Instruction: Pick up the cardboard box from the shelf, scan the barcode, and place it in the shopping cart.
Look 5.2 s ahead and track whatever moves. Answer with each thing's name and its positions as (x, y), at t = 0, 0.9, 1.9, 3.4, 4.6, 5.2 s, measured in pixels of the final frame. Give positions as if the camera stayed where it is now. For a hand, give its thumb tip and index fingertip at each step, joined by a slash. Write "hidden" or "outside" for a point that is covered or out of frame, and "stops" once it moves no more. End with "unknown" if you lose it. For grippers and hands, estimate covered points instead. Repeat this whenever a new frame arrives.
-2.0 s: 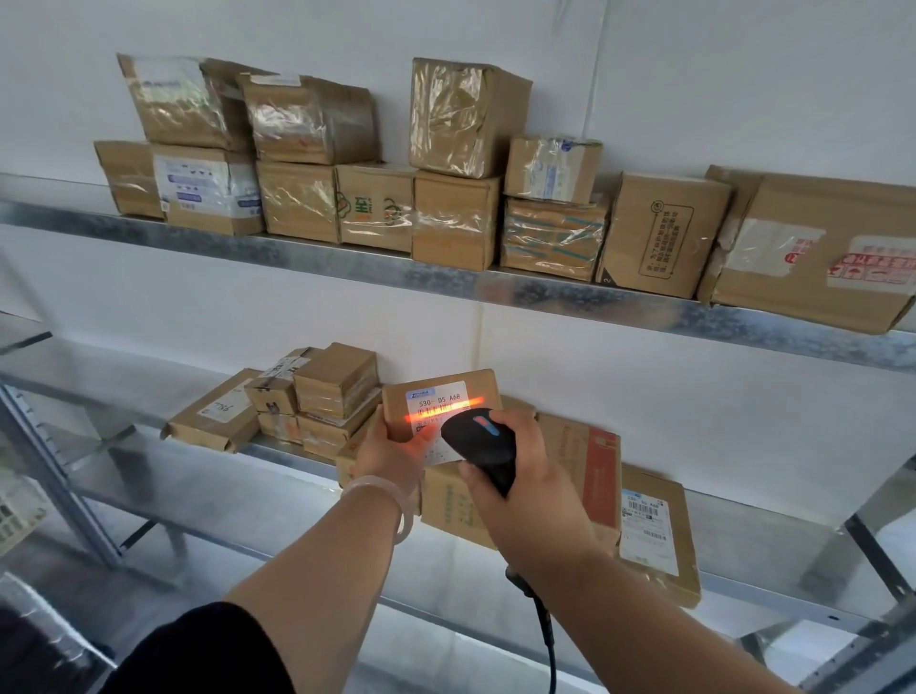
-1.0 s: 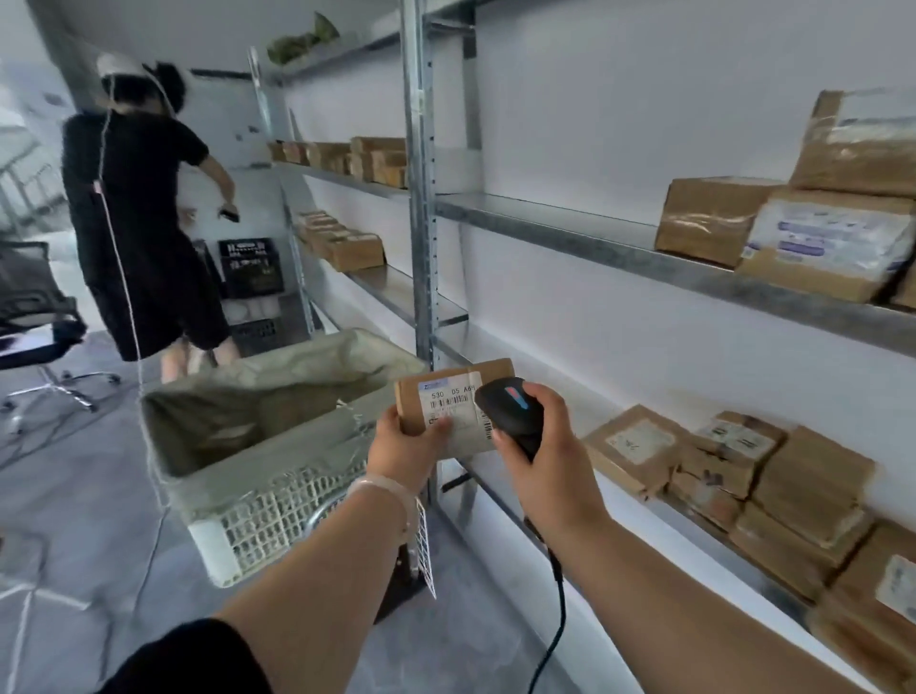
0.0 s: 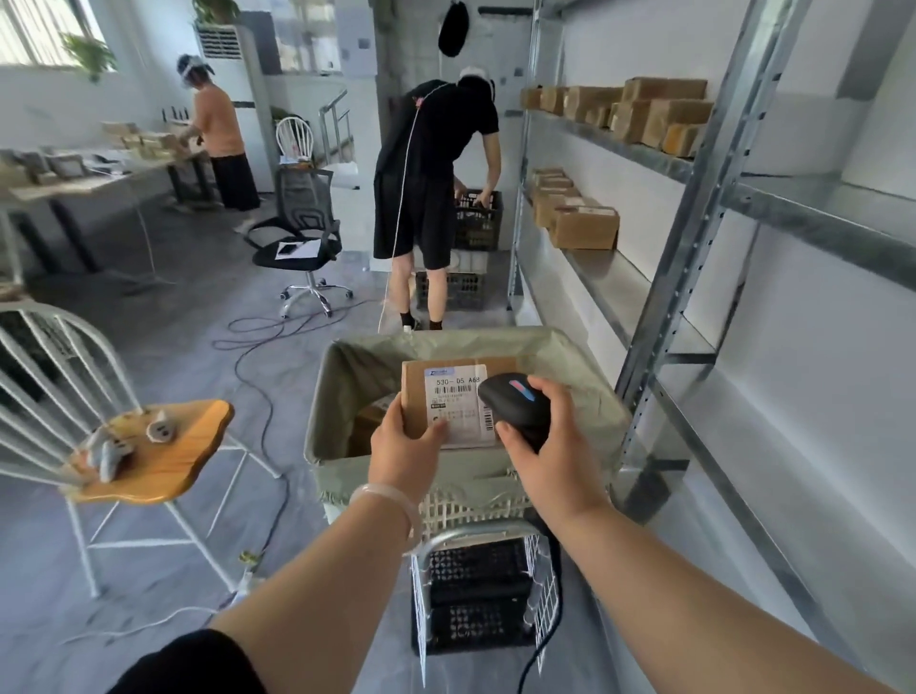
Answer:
black corded barcode scanner: (518, 405) (485, 364) hidden hidden hidden hidden
left hand: (441, 417)/(419, 393) (449, 366)/(439, 336) unknown
right hand: (499, 425)/(526, 380) (467, 377)/(492, 350) unknown

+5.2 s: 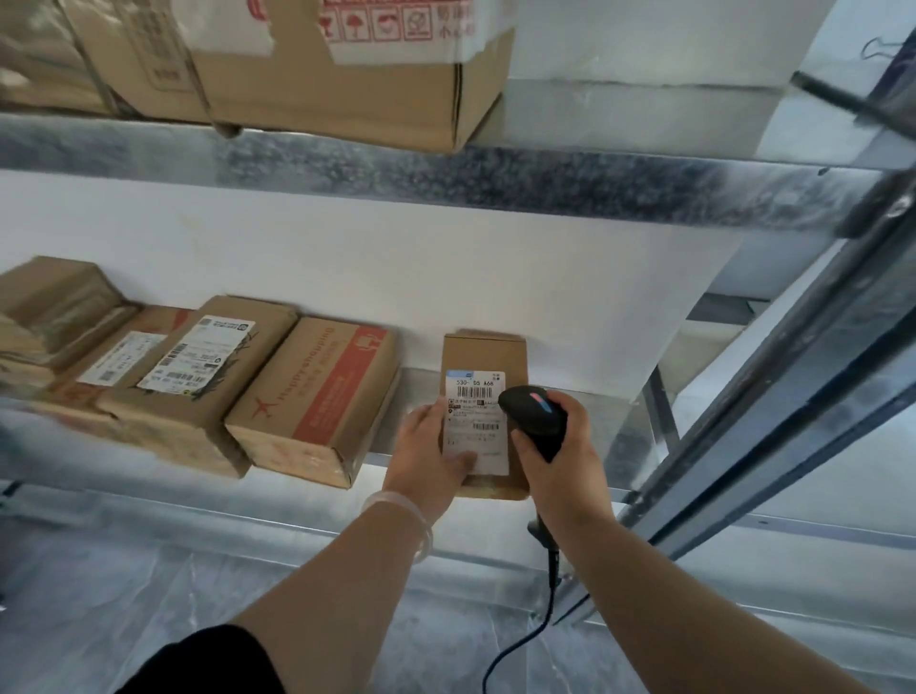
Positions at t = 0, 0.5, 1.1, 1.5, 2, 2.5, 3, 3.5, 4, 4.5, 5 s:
black corded barcode scanner: (534, 416) (496, 382) (89, 446) outside outside hidden outside outside outside outside outside
flat cardboard box with blue-cornered label: (484, 412) (428, 358) (5, 440) outside outside outside outside outside outside outside outside
left hand: (470, 453)/(451, 400) (421, 429)/(372, 346) (63, 516)/outside outside outside outside outside outside outside outside outside
right hand: (519, 431)/(545, 394) (477, 409)/(512, 353) (73, 493)/(92, 399) outside outside unknown

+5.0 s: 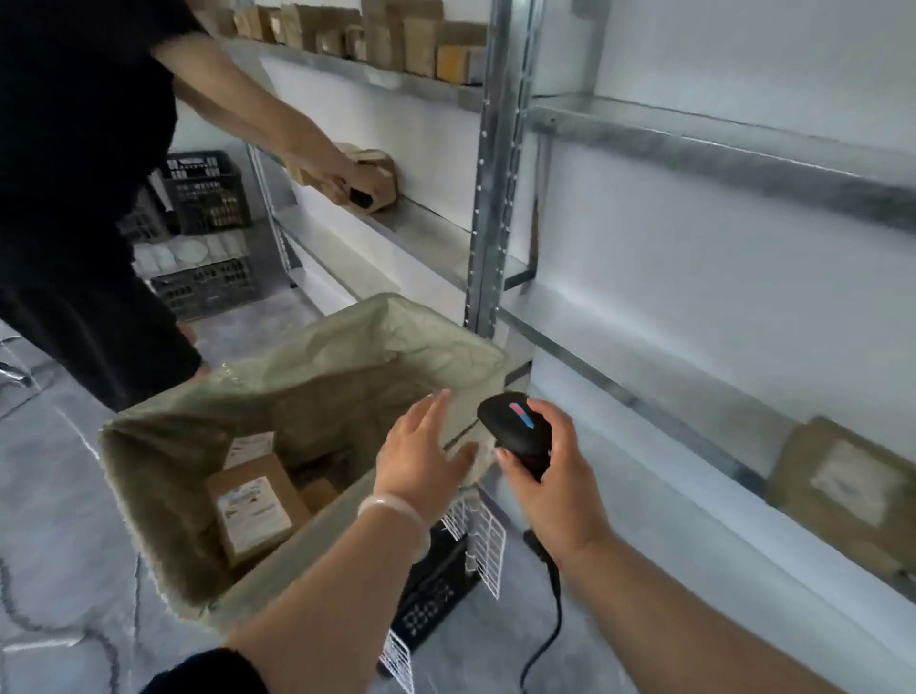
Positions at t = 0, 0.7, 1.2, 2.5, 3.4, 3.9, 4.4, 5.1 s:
black corded barcode scanner: (517, 428) outside hidden hidden hidden hidden hidden hidden
left hand: (473, 437)/(441, 384) outside unknown
right hand: (496, 455)/(524, 405) outside unknown

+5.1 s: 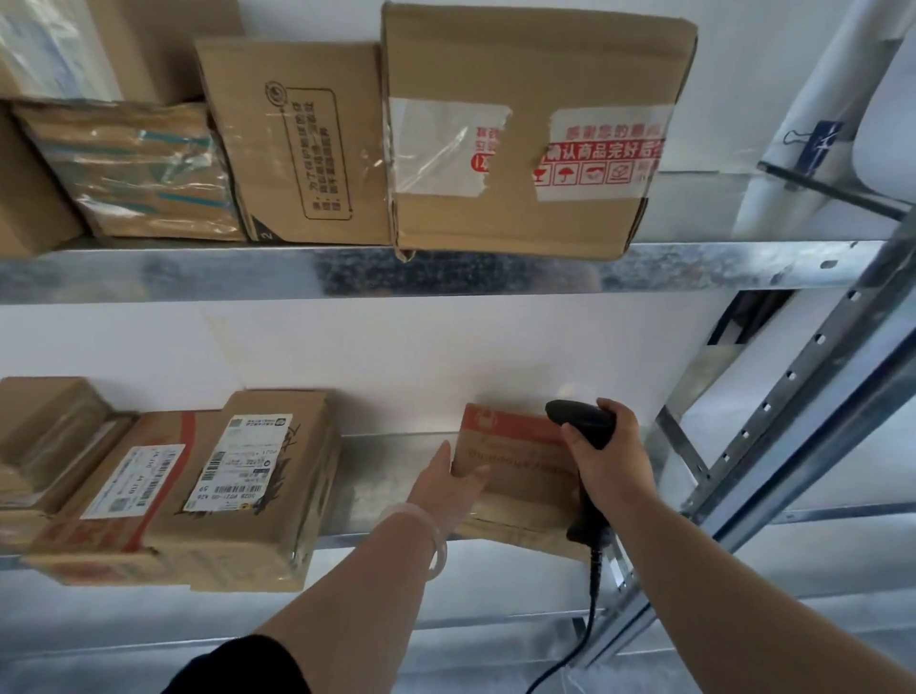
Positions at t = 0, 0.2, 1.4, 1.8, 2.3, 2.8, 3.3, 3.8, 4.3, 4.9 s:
black corded barcode scanner: (585, 426) (632, 428) (581, 534) (625, 578) (689, 553) (697, 551) (698, 547) (687, 548) (650, 570) (679, 554)
cardboard box with red stripe and airplane logo: (522, 477) (538, 476) (403, 557) (428, 610) (502, 574) (505, 583) (500, 579) (494, 583) (472, 574) (468, 617)
left hand: (488, 463)/(464, 448) (479, 467)/(483, 457) (374, 549)/(344, 482) (352, 520)/(361, 497) (422, 557)/(385, 466) (444, 581)/(380, 467) (447, 585)/(389, 491) (450, 576)/(384, 470) (416, 523)/(378, 459) (379, 508)/(358, 490)
right hand: (570, 423)/(600, 400) (616, 424)/(652, 403) (554, 526)/(609, 502) (594, 576)/(647, 545) (661, 553)/(712, 514) (668, 553)/(722, 508) (674, 548)/(725, 511) (659, 549)/(710, 510) (623, 580)/(667, 535) (657, 556)/(700, 511)

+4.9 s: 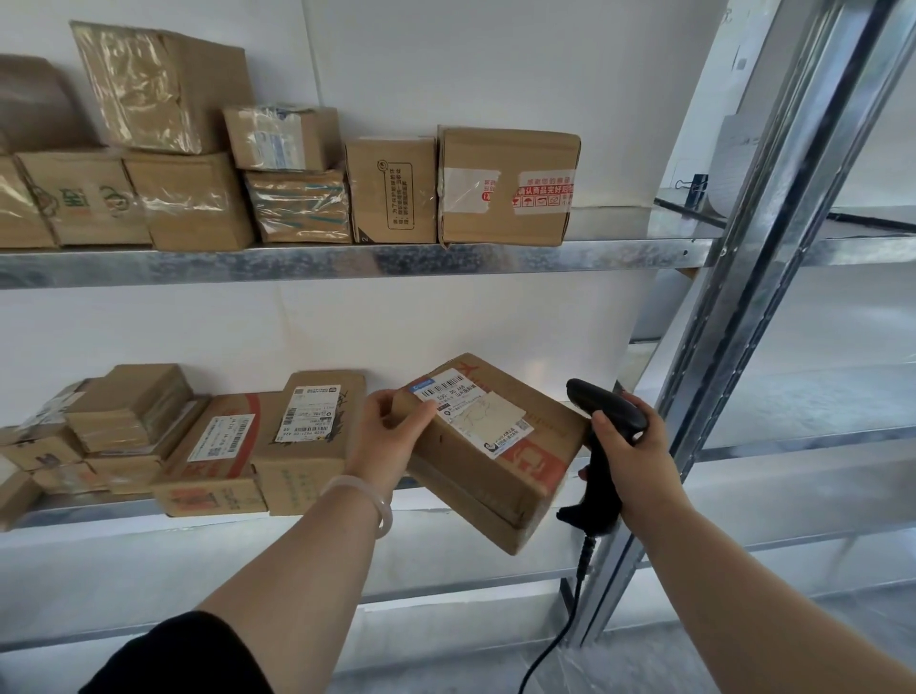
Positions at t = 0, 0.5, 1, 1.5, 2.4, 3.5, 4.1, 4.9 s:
black corded barcode scanner: (607, 414) (588, 419) (559, 415) (538, 408) (432, 423) (396, 449) (277, 478) outside
cardboard box with red stripe and airplane logo: (488, 449) (475, 423) (481, 449) (472, 445) (376, 476) (348, 497) (167, 583) hidden
left hand: (430, 397)/(415, 393) (434, 397)/(418, 380) (449, 434)/(417, 374) (458, 456)/(410, 379) (373, 462)/(278, 403) (339, 478)/(258, 427) (213, 540)/(86, 489) outside
right hand: (593, 413)/(618, 391) (572, 423)/(599, 399) (543, 427)/(564, 390) (524, 425)/(546, 382) (419, 454)/(436, 395) (377, 479)/(398, 418) (263, 517)/(269, 445) outside

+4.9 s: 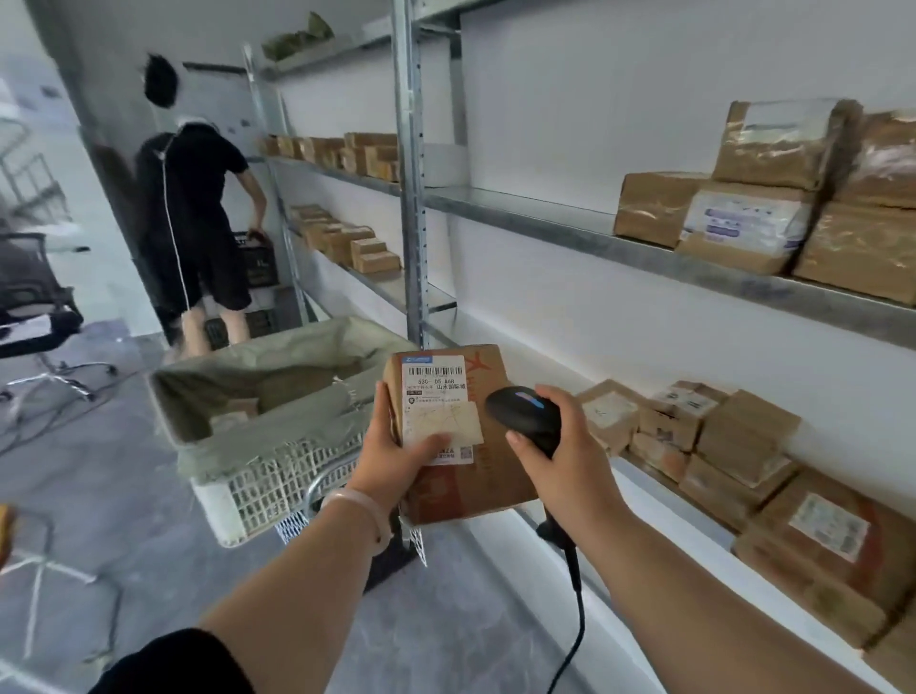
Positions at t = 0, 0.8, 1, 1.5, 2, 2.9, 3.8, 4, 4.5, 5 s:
black corded barcode scanner: (527, 416) (419, 315) (401, 308) (323, 297) (296, 309) (497, 301) (847, 463) (890, 510) outside outside
cardboard box with red stripe and airplane logo: (459, 432) (380, 331) (366, 319) (290, 303) (267, 323) (348, 313) hidden hidden hidden hidden
left hand: (449, 436)/(386, 377) (366, 343)/(322, 336) (360, 331)/(311, 323) (291, 322)/(246, 295) (274, 337)/(240, 319) (485, 317)/(479, 283) (796, 475)/(816, 420) (836, 517)/(862, 464) outside outside
right hand: (510, 431)/(533, 389) (410, 326)/(419, 298) (393, 318)/(399, 291) (317, 305)/(324, 283) (291, 317)/(298, 299) (486, 314)/(498, 288) (809, 465)/(874, 449) (849, 504)/outside outside outside

